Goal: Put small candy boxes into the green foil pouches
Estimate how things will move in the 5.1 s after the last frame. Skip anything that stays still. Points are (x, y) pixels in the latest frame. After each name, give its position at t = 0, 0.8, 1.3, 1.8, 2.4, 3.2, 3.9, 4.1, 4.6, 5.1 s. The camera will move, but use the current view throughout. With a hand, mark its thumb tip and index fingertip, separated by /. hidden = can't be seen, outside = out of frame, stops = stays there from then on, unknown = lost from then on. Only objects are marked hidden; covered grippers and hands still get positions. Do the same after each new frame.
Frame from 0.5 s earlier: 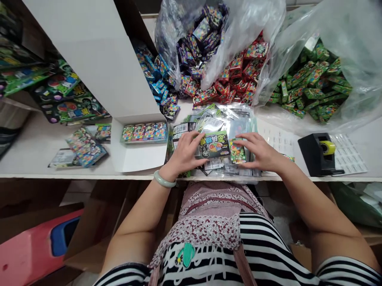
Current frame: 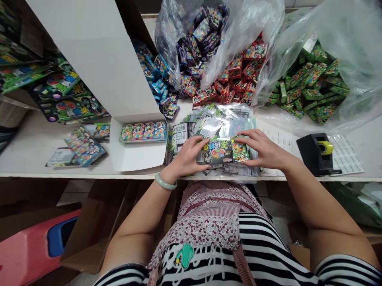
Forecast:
green and black printed pouch: (215, 151) (216, 155) (215, 155) (217, 160) (207, 145) (199, 140) (208, 145) (208, 150) (212, 152) (209, 146)
green candy box: (240, 150) (239, 153) (242, 146) (240, 162) hidden hidden hidden hidden hidden hidden
red candy box: hidden hidden hidden hidden hidden (234, 127) (233, 141) (234, 151) (237, 147) (226, 141)
left hand: (210, 167)/(211, 140) (209, 170)/(210, 141) (209, 171)/(210, 142) (210, 174)/(212, 144) (207, 162)/(202, 134) (199, 158)/(191, 131) (205, 162)/(203, 135) (205, 166)/(203, 138) (207, 167)/(207, 139) (209, 162)/(204, 135)
right hand: (241, 162)/(233, 142) (239, 164)/(233, 144) (239, 161)/(237, 139) (239, 172)/(233, 149) (234, 113)/(231, 112) (234, 136)/(233, 128) (237, 152)/(228, 132) (240, 160)/(226, 142) (239, 157)/(224, 141) (228, 149)/(223, 135)

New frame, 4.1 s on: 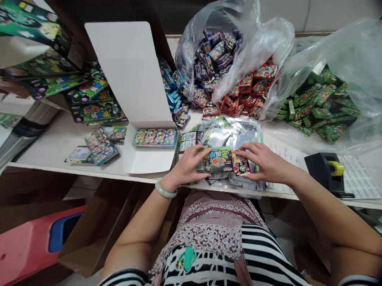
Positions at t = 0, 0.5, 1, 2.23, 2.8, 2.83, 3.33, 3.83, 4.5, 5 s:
green and black printed pouch: (215, 160) (219, 162) (217, 156) (211, 153) (211, 154) (201, 155) (223, 162) (220, 163) (188, 155) (185, 151)
red candy box: (241, 164) (244, 160) (233, 153) hidden hidden hidden hidden hidden hidden hidden
purple candy box: hidden hidden hidden (234, 114) (245, 147) (232, 148) (244, 160) hidden hidden hidden
blue candy box: hidden hidden hidden hidden hidden hidden hidden hidden (175, 99) (194, 103)
left hand: (210, 175)/(212, 148) (213, 177)/(215, 150) (214, 172)/(213, 145) (209, 169)/(204, 143) (208, 168)/(205, 144) (208, 168)/(207, 145) (217, 169)/(226, 150) (217, 178)/(218, 152) (187, 179)/(180, 145) (184, 172)/(177, 142)
right hand: (246, 173)/(234, 154) (245, 170)/(231, 152) (235, 161)/(231, 147) (239, 111)/(240, 105) (240, 157)/(243, 138) (241, 158)/(243, 140) (251, 170)/(240, 151) (239, 171)/(231, 152) (173, 105)/(169, 98) (196, 108)/(194, 99)

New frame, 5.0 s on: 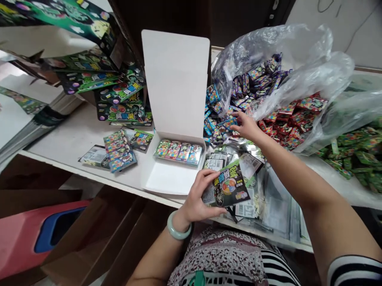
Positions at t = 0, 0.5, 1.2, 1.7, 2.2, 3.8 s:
green and black printed pouch: (228, 187) (238, 188) (256, 198) (265, 212) (262, 212) (268, 244)
blue candy box: (229, 122) (295, 178) (280, 198) (298, 219) (298, 210) hidden
left hand: (226, 215)/(220, 174) (236, 210)/(232, 179) (249, 215)/(253, 186) (253, 228)/(265, 199) (252, 231)/(262, 200) (263, 249)/(252, 205)
right hand: (230, 128)/(229, 118) (296, 176)/(291, 164) (281, 209)/(277, 187) (298, 230)/(286, 209) (296, 222)/(284, 200) (282, 227)/(285, 208)

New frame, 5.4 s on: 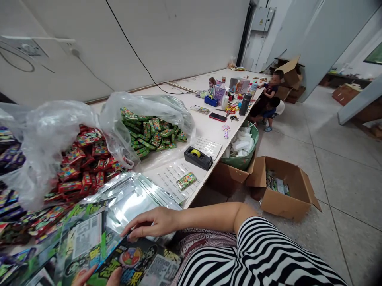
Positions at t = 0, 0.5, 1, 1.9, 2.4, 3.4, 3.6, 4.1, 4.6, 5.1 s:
green and black printed pouch: (136, 263) (138, 259) (139, 273) outside (133, 281) (139, 265) (134, 275) (128, 282) (134, 279) outside
right hand: (130, 239)/(120, 240) (127, 237)/(120, 233) (122, 241)/(123, 237) (130, 260)/(131, 256) (131, 251)/(129, 255) (149, 188)/(159, 187) (105, 260)/(121, 248) (101, 267)/(117, 254) (100, 276)/(118, 259) (103, 271)/(118, 256)

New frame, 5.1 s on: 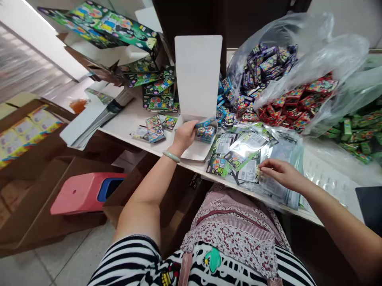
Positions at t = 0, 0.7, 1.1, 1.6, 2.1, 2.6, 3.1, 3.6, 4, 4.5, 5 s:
green and black printed pouch: (205, 127) (196, 125) stops
green and black printed pouch: (245, 148) (247, 149) (259, 145) (264, 139) (258, 147) (267, 169) (265, 174) (268, 172) (266, 173) (269, 174) (273, 173)
left hand: (195, 128)/(200, 122) (247, 167)/(244, 143) (249, 138)/(252, 135) (252, 134)/(257, 129) (257, 138)/(252, 137) (263, 159)/(261, 138) (259, 147)/(256, 150) (271, 147)/(266, 146) (264, 153)/(264, 155) (266, 155)/(267, 154) (270, 149)/(266, 150)
right hand: (259, 169)/(260, 170) (247, 145)/(251, 132) (270, 133)/(270, 135) (284, 134)/(281, 127) (267, 156)/(267, 158) (286, 164)/(298, 152) (286, 158)/(283, 159) (283, 151)/(287, 155) (283, 159)/(282, 160) (284, 163)/(281, 161) (330, 168)/(326, 165)

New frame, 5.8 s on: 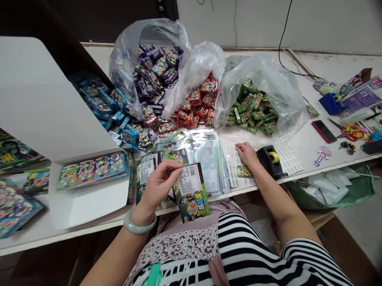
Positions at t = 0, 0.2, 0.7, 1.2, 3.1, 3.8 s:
green and black printed pouch: (191, 192) (191, 193) (191, 192) (190, 193) (183, 204) (181, 200)
left hand: (181, 170)/(179, 169) (181, 169)/(179, 170) (181, 171)/(178, 170) (179, 172)/(178, 171) (175, 177)/(176, 178) (172, 175)/(175, 176)
right hand: (237, 149)/(235, 147) (237, 148)/(235, 148) (237, 148)/(236, 147) (236, 148)/(235, 148) (177, 169)/(182, 168) (174, 171)/(181, 171)

